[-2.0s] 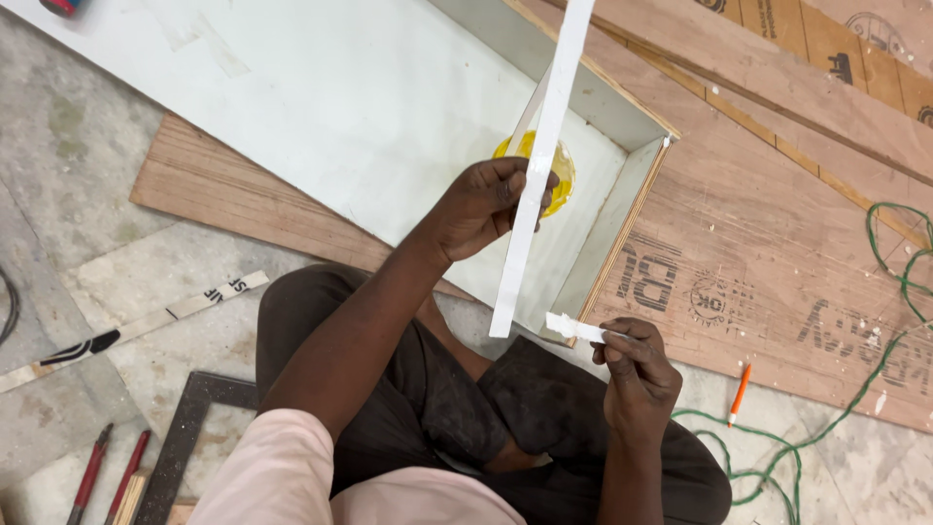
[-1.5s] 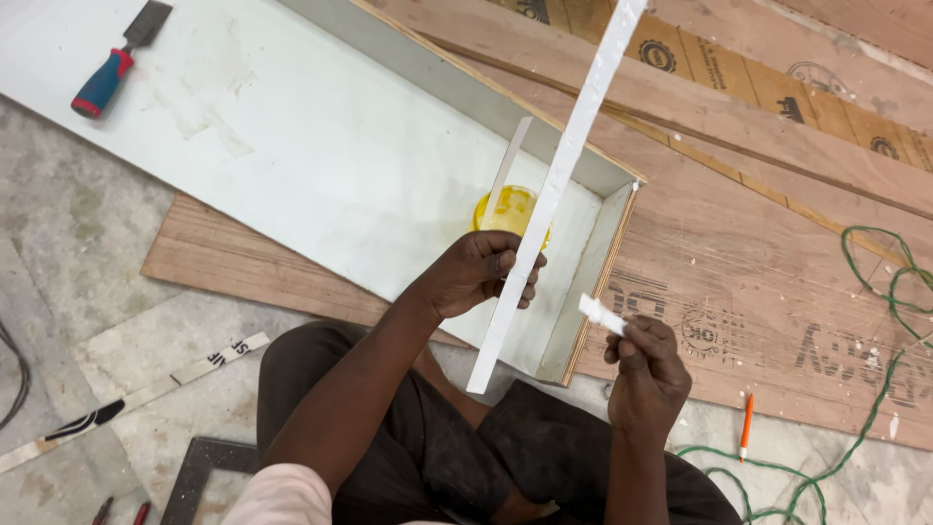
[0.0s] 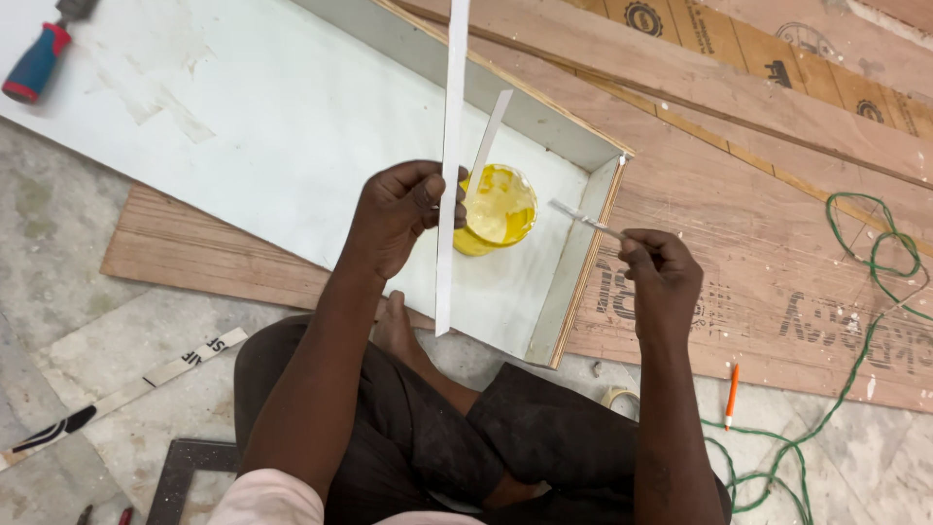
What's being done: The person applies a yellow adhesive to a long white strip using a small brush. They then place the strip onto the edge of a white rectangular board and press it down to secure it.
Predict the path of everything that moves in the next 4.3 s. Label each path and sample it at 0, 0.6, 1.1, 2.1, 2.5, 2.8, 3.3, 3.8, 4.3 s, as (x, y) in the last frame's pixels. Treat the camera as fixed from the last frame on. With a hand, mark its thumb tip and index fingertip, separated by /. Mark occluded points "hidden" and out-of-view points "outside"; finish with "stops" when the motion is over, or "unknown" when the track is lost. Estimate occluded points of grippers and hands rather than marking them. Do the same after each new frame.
long white edge strip: (452, 153) (434, 130) (449, 136) (453, 148) (534, 199) (544, 239) (550, 244) (548, 253) (549, 263)
small glue applicator: (586, 220) (498, 205) hidden hidden hidden hidden hidden hidden hidden
yellow adhesive tub: (494, 210) (494, 210) (480, 197) (396, 163) stops
left hand: (440, 179)/(457, 175) (434, 173)/(430, 157) (447, 181)/(444, 167) (445, 192)/(442, 181) (509, 255)/(496, 247) (531, 276)/(514, 271) (539, 280)/(521, 271) (542, 287)/(527, 284) (551, 296)/(534, 291)
right hand: (626, 239)/(629, 231) (513, 197)/(514, 192) (493, 204)/(494, 191) (448, 227)/(439, 225) (537, 312)/(532, 301) (619, 288)/(614, 275) (608, 217)/(607, 209) (580, 190)/(589, 195) (564, 197)/(585, 198)

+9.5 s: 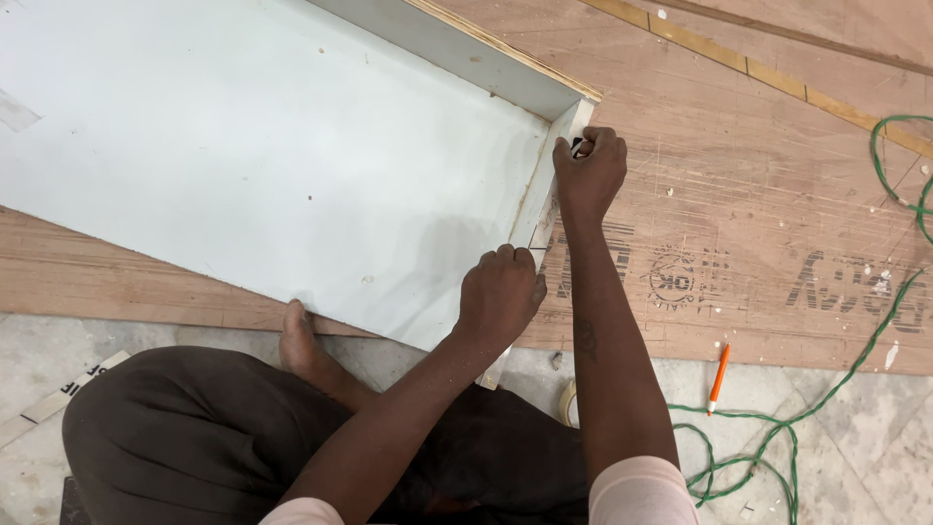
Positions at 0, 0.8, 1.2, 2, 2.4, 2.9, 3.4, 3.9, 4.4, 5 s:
long white edge strip: (541, 241) (538, 239) (537, 238) (535, 236) (531, 255) (542, 330) (542, 330) (542, 330) (551, 254) (544, 251)
left hand: (540, 281)/(520, 277) (540, 277)/(518, 276) (538, 275)/(516, 276) (540, 272)/(519, 274) (540, 265)/(514, 249) (471, 300)/(500, 296) (520, 391)/(555, 351) (543, 360)/(542, 352) (523, 296)/(517, 279) (522, 299)/(516, 279)
right hand: (559, 144)/(583, 138) (559, 142)/(583, 134) (559, 140)/(583, 134) (560, 133)/(585, 129) (589, 177)/(610, 160) (622, 315)/(616, 299) (557, 345)/(557, 319) (604, 295)/(589, 291) (543, 286)/(550, 264) (534, 286)/(547, 265)

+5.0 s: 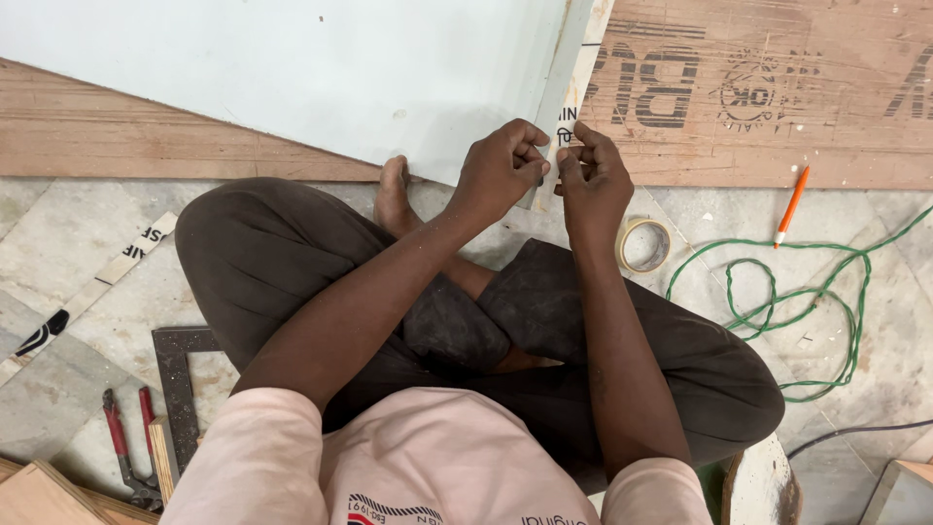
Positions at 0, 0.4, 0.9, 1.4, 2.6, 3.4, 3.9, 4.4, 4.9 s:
long white edge strip: (586, 61) (589, 64) (599, 61) (601, 56) (605, 49) (614, 45) (623, 44) (635, 52) (640, 62)
left hand: (548, 167)/(541, 145) (547, 167)/(542, 143) (548, 176)/(551, 127) (547, 229)/(560, 133) (567, 219)/(555, 124) (552, 157)/(540, 118) (550, 130)/(528, 139) (538, 136)/(526, 144) (537, 132)/(527, 153)
right hand: (562, 151)/(577, 126) (560, 153)/(577, 127) (562, 150)/(577, 127) (600, 152)/(594, 132) (603, 147)/(579, 134) (613, 141)/(570, 140) (618, 134)/(575, 132) (622, 132)/(586, 125) (630, 138)/(590, 130)

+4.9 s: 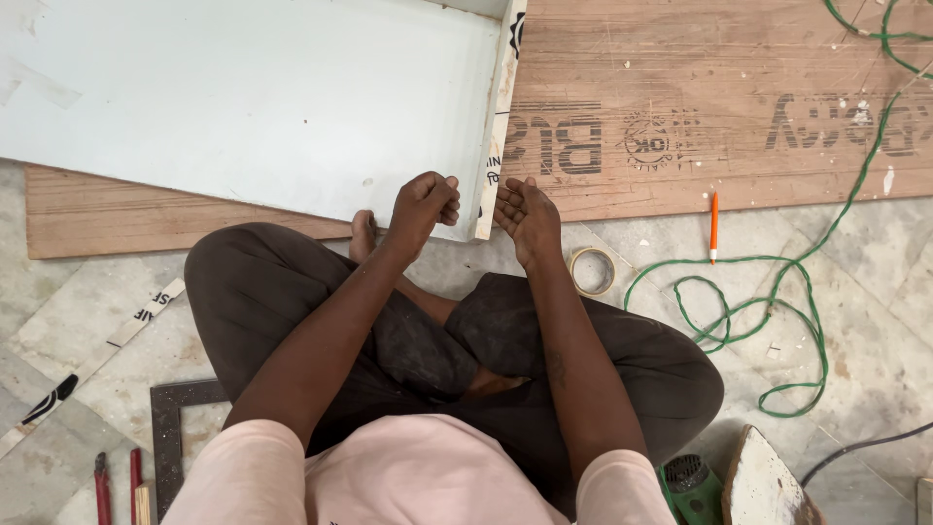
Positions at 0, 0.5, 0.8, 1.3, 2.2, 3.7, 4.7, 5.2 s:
long white edge strip: (501, 114) (501, 114) (501, 114) (501, 114) (501, 114) (504, 119) (506, 116) (533, 113)
left hand: (454, 180)/(452, 199) (486, 189)/(481, 202) (573, 151)/(560, 177) (632, 213)/(629, 200) (658, 199)/(652, 201) (501, 98)/(509, 68) (491, 124)/(503, 120) (496, 207)/(502, 185)
right hand: (532, 178)/(507, 182) (532, 180)/(521, 175) (583, 164)/(551, 155) (657, 163)/(630, 149) (688, 156)/(635, 135) (500, 149)/(521, 109) (503, 141)/(523, 103) (591, 158)/(588, 145)

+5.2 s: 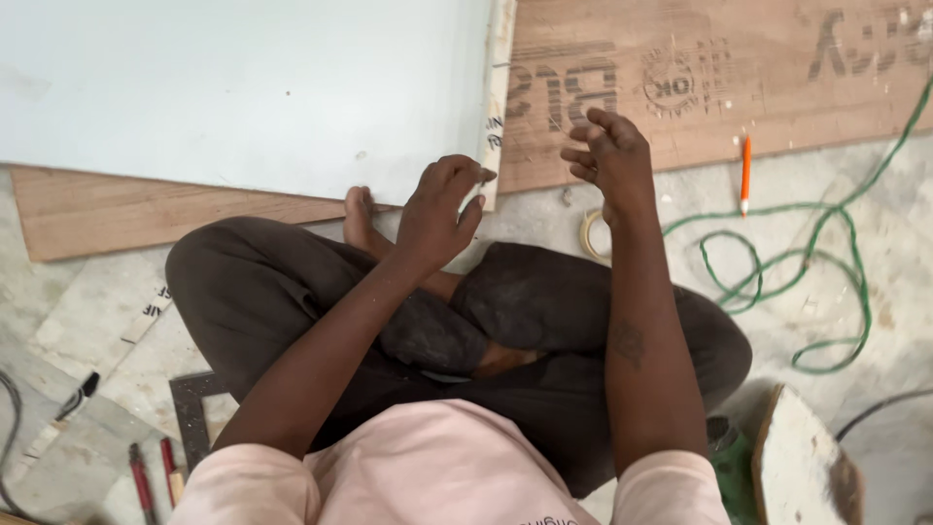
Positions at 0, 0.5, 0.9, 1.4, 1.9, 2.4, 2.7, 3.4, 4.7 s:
left hand: (483, 197)/(488, 172) (528, 264)/(533, 214) (542, 197)/(550, 165) (545, 175)/(565, 106) (599, 207)/(599, 123) (599, 209)/(597, 136) (534, 187)/(532, 136) (482, 121)/(477, 108) (476, 126)/(474, 121)
right hand: (593, 129)/(591, 112) (613, 127)/(611, 107) (763, 108)/(762, 74) (584, 172)/(601, 116) (584, 191)/(602, 130) (582, 183)/(608, 121) (573, 162)/(576, 104) outside (575, 4)/outside

